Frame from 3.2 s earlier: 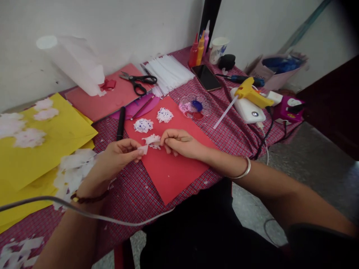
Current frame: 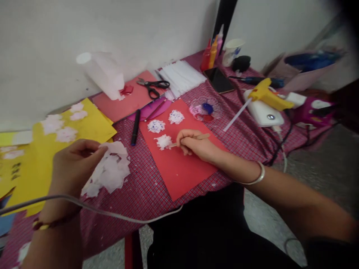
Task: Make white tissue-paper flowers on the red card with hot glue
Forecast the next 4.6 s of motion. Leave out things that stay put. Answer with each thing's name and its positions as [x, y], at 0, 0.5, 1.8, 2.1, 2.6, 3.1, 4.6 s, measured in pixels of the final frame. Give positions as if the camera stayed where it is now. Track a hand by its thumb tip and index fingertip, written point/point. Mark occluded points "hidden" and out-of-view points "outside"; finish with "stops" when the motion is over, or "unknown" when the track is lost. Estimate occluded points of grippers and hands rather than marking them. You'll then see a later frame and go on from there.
large white tissue piece: [112, 152] [120, 151] [99, 137] stops
left hand: [109, 148]/[104, 152] [115, 152]/[110, 153] [125, 160]/[124, 164] [115, 157]/[114, 161] [115, 154]/[115, 159] [121, 156]/[121, 161] [131, 142]/[132, 143]

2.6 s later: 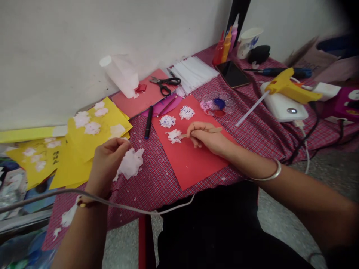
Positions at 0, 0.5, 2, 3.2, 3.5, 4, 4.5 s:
small white tissue strip: hidden hidden [144, 135] [173, 142] [172, 144] [170, 145] [175, 141]
left hand: [131, 145]/[131, 150] [135, 148]/[135, 152] [144, 135]/[145, 136] [172, 143]/[174, 145] [170, 146]/[172, 148] [173, 146]/[170, 148] [175, 145]/[173, 141]

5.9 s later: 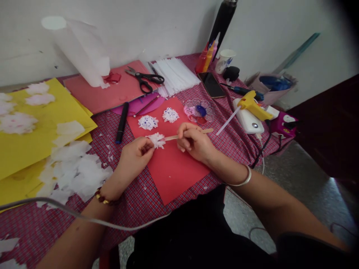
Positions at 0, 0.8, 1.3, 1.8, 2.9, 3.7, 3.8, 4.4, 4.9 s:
wooden craft stick: [187, 134] [186, 137] [181, 142] [182, 142] [180, 141] [184, 140] stops
right hand: [182, 136]/[180, 138] [179, 138]/[177, 141] [175, 143]/[172, 146] [175, 144]/[172, 146] [173, 143]/[169, 146] [176, 142]/[173, 144] [176, 140]/[174, 143] [177, 141]/[173, 144] [178, 142]/[175, 145]

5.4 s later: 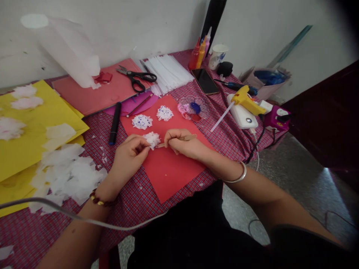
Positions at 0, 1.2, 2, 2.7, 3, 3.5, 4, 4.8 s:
wooden craft stick: [177, 141] [176, 142] [178, 138] [178, 139] [177, 140] [177, 140] [177, 139] [183, 135]
right hand: [170, 143]/[167, 147] [169, 144]/[166, 147] [170, 140]/[166, 142] [170, 140]/[165, 144] [170, 140]/[165, 144] [170, 140]/[165, 144] [170, 139]/[165, 143] [174, 134]/[170, 138]

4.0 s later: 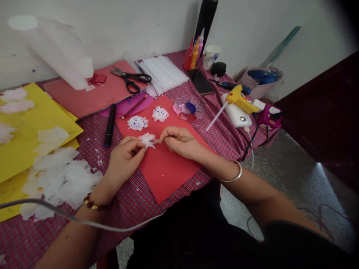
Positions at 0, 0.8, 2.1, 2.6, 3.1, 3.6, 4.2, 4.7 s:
small white tissue strip: [148, 145] [147, 145] [132, 145] [134, 147] [129, 141] [140, 148] [132, 145] [133, 145]
left hand: [144, 148]/[145, 150] [145, 149]/[146, 152] [130, 147]/[131, 138] [130, 155]/[136, 149] [129, 145]/[130, 147] [139, 151]/[138, 152] [136, 147]/[131, 143] [137, 147]/[132, 145]
right hand: [166, 140]/[160, 144] [170, 135]/[165, 138] [172, 136]/[165, 140] [165, 145]/[161, 149] [161, 139]/[158, 142] [166, 138]/[163, 141] [164, 141]/[160, 144] [164, 142]/[161, 145]

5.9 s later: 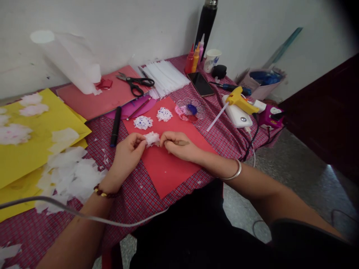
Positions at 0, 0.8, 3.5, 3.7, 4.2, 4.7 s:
wooden craft stick: [173, 143] [179, 134] [174, 146] [177, 149] stops
right hand: [165, 144]/[161, 147] [172, 134]/[170, 135] [193, 157]/[188, 159] [195, 157]/[189, 158] [190, 160]/[183, 162] [242, 101]/[246, 89]

